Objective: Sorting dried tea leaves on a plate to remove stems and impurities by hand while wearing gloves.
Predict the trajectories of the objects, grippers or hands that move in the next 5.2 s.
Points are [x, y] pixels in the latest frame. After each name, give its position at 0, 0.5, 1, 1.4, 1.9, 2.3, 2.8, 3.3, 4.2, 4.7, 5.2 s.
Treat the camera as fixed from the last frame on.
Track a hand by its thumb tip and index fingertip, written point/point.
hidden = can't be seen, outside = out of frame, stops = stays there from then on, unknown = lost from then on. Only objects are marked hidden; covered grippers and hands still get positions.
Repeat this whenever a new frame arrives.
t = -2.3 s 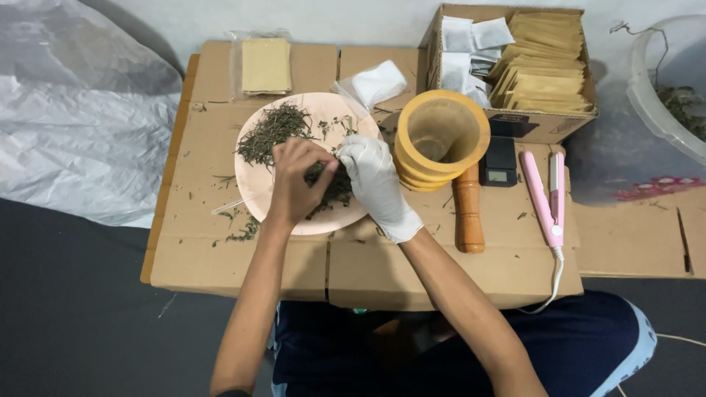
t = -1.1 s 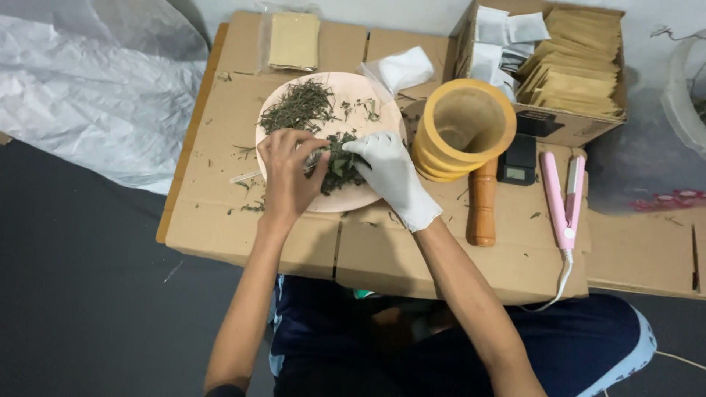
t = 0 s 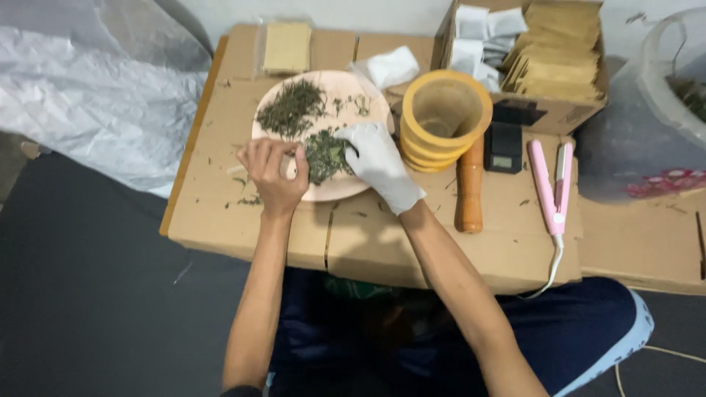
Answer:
pile of dark green dried tea leaves: [325, 156] [325, 156] [325, 156] [325, 156] [325, 156] [325, 156] [325, 156] [325, 156] [325, 156] [336, 146] [335, 146]
left hand: [299, 145]/[299, 146] [298, 142]/[295, 145] [293, 142]/[291, 144] [294, 138]/[289, 142] [295, 139]/[291, 143] [288, 131]/[284, 130] [299, 142]/[284, 125] [295, 144]/[280, 128] [329, 141]/[324, 143] [336, 141]/[333, 141] [332, 138]/[332, 141]
right hand: [348, 151]/[338, 135] [346, 149]/[336, 134] [345, 144]/[338, 135] [344, 146]/[332, 133] [345, 148]/[334, 136] [350, 152]/[336, 136] [356, 167]/[342, 151] [356, 162]/[338, 142] [356, 148]/[342, 132] [349, 148]/[335, 121] [345, 146]/[343, 139]

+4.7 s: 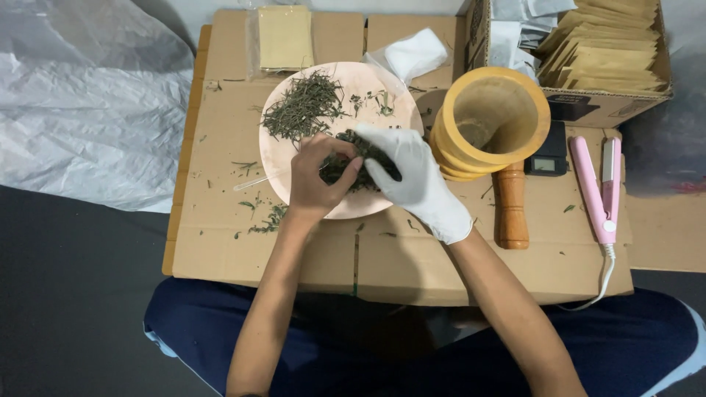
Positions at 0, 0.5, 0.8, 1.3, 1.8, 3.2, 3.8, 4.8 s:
right hand: [370, 160]/[352, 130] [364, 157]/[361, 149] [362, 157]/[360, 150] [370, 159]/[357, 144] [366, 153]/[367, 148] [366, 158]/[368, 155] [383, 140]/[372, 134] [360, 156]/[360, 148]

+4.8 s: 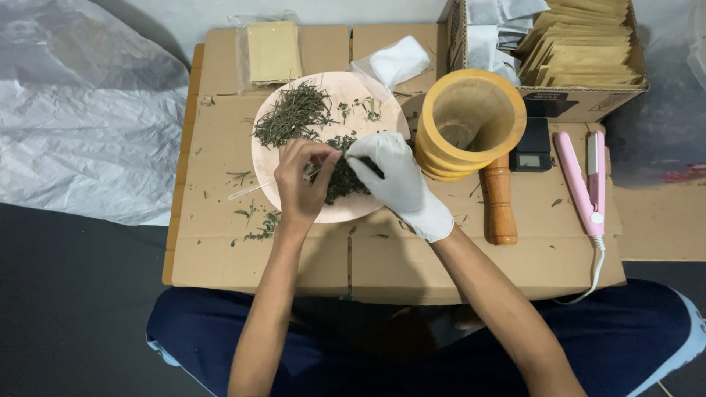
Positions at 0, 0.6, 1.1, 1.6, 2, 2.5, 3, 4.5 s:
left hand: [341, 150]/[337, 153] [316, 143]/[318, 143] [335, 151]/[336, 154] [347, 158]/[345, 161] [320, 153]/[323, 158] [339, 154]/[341, 158] [269, 131]/[268, 132] [339, 154]/[339, 154]
right hand: [349, 161]/[347, 154] [357, 155]/[348, 151] [357, 159]/[354, 153] [356, 160]/[355, 157] [362, 156]/[357, 153] [359, 161]/[355, 157] [367, 148]/[353, 135] [358, 157]/[351, 146]

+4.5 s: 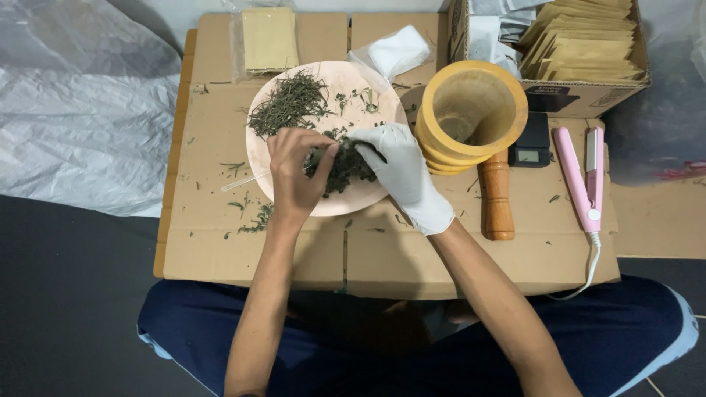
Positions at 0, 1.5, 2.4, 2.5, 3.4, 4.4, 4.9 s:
left hand: [337, 143]/[337, 143] [333, 144]/[335, 144] [338, 141]/[338, 145] [333, 138]/[336, 144] [345, 148]/[344, 147] [271, 126]/[269, 129] [352, 163]/[345, 144]
right hand: [356, 147]/[350, 135] [357, 143]/[353, 141] [351, 149]/[351, 144] [349, 151]/[350, 147] [349, 161]/[349, 146] [359, 153]/[357, 150] [354, 162]/[345, 138]

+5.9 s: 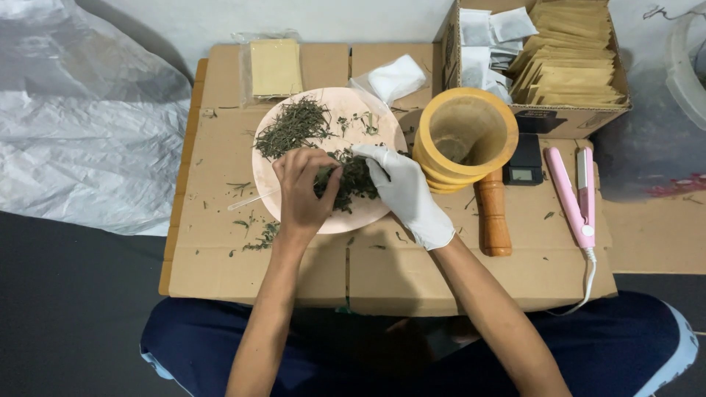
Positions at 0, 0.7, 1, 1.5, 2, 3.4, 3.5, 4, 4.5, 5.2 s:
left hand: [341, 167]/[337, 168] [353, 170]/[346, 164] [351, 168]/[346, 165] [353, 170]/[345, 168] [340, 165]/[341, 168] [341, 175]/[334, 160] [352, 181]/[344, 165] [338, 168]/[336, 167] [335, 165]/[336, 167] [341, 170]/[341, 167]
right hand: [367, 161]/[357, 147] [357, 170]/[350, 161] [358, 169]/[353, 159] [353, 171]/[350, 170] [354, 172]/[349, 161] [351, 172]/[349, 158] [351, 174]/[345, 161] [356, 170]/[352, 155] [362, 163]/[354, 151] [351, 172]/[348, 164]

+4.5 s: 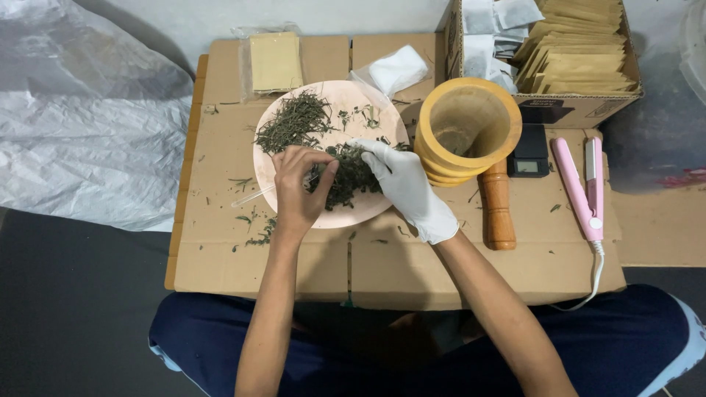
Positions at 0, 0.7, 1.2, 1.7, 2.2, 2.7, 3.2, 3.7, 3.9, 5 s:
left hand: [336, 159]/[336, 161] [342, 164]/[341, 161] [341, 163]/[341, 164] [342, 163]/[342, 165] [359, 184]/[350, 149] [348, 172]/[345, 169] [356, 175]/[344, 147] [345, 166]/[344, 161] stops
right hand: [363, 156]/[354, 145] [351, 165]/[349, 158] [355, 166]/[364, 133] [356, 164]/[361, 128] [379, 160]/[363, 123] [362, 170]/[357, 153] [353, 163]/[350, 146] [351, 168]/[350, 150] [353, 164]/[355, 145] [362, 167]/[349, 149]

